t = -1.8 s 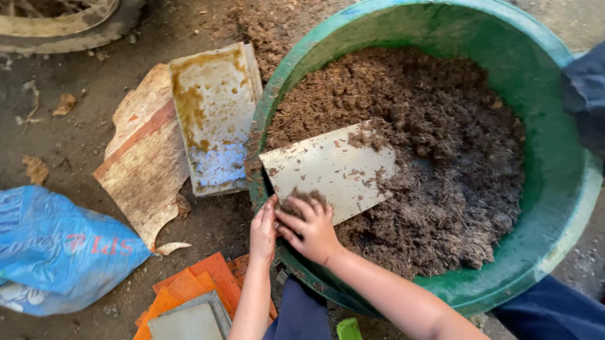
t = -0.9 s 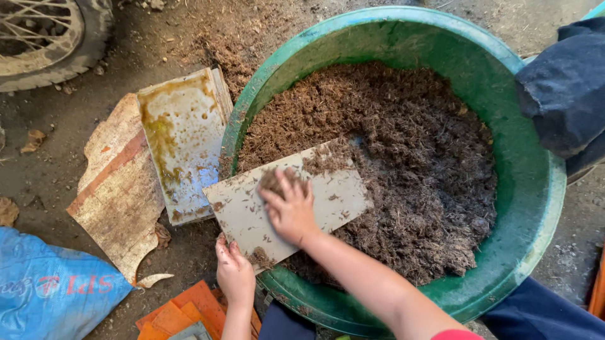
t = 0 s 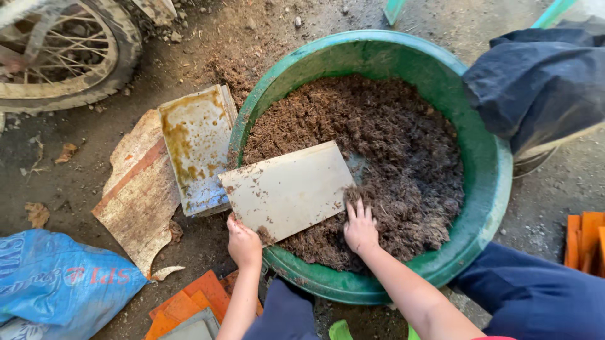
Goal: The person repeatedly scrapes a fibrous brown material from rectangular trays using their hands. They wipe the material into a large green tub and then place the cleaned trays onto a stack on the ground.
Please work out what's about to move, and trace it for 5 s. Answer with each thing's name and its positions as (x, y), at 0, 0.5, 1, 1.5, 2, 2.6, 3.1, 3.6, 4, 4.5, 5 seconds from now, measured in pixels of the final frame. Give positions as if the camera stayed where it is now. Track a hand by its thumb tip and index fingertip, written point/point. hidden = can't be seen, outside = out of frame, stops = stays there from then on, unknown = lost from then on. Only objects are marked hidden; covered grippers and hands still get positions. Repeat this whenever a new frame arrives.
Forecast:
pale rectangular metal tray: (288, 191) (312, 193) (273, 213) outside outside (178, 312) stops
grease-stained rectangular metal tray: (198, 149) (198, 149) (198, 149) (198, 149) (198, 149) (198, 149) (197, 151) (194, 153) (126, 176) (272, 178) (288, 200)
clump of brown fibrous material: (356, 198) (356, 227) (356, 227) (356, 227) (356, 227) (356, 227) (356, 227) (356, 227) (356, 227) (356, 227) (347, 204)
left hand: (240, 223)/(231, 214) (251, 161)/(231, 146) (154, 174)/(140, 155) outside outside (193, 214)/(181, 211) (186, 199)/(190, 200) (166, 202)/(176, 201) (81, 267)/(91, 265) (201, 192)/(202, 191) (238, 207)/(223, 203)
right hand: (344, 219)/(348, 194) (347, 251)/(346, 217) (342, 246)/(340, 215) (340, 236)/(339, 210) (345, 230)/(343, 205) (345, 249)/(345, 211) (344, 256)/(348, 218) (344, 259)/(350, 220) (343, 259)/(348, 221) (343, 260)/(346, 225) (336, 227)/(339, 202)

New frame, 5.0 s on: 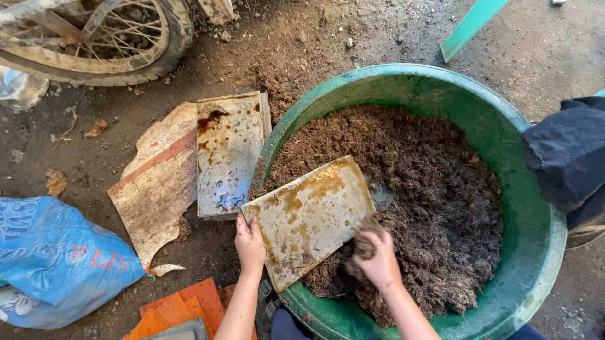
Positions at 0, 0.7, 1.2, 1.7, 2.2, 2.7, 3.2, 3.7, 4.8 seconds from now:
clump of brown fibrous material: (369, 238) (364, 178) (327, 171) (289, 195) (369, 176) (288, 236) hidden hidden (320, 174)
left hand: (255, 217)/(241, 209) (253, 221)/(237, 204) (252, 223)/(236, 206) (252, 220)/(237, 204) (251, 223)/(236, 207) (249, 219)/(235, 203) (249, 220)/(236, 205) (243, 223)/(237, 206) (243, 224)/(237, 212)
right hand: (352, 259)/(359, 233) (348, 191)/(351, 172) (320, 184)/(315, 170) (292, 210)/(285, 192) (358, 190)/(361, 170) (278, 248)/(279, 224) (394, 204)/(416, 176) (400, 227)/(418, 206) (315, 187)/(322, 163)

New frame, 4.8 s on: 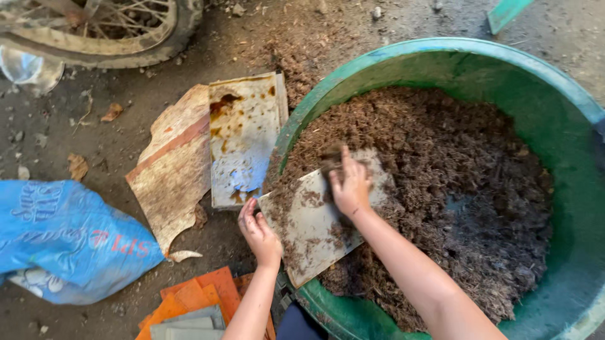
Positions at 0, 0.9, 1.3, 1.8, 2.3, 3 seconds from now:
clump of brown fibrous material: (340, 162) (281, 196) (279, 194) (285, 209) (341, 232) (309, 277)
left hand: (259, 214)/(252, 201) (268, 216)/(262, 199) (262, 216)/(259, 200) (268, 202)/(262, 194) (268, 200)/(266, 200) (269, 200)/(260, 192)
right hand: (334, 175)/(343, 149) (294, 210)/(280, 191) (286, 206)/(278, 189) (290, 214)/(284, 203) (332, 241)/(326, 230) (318, 286)/(303, 274)

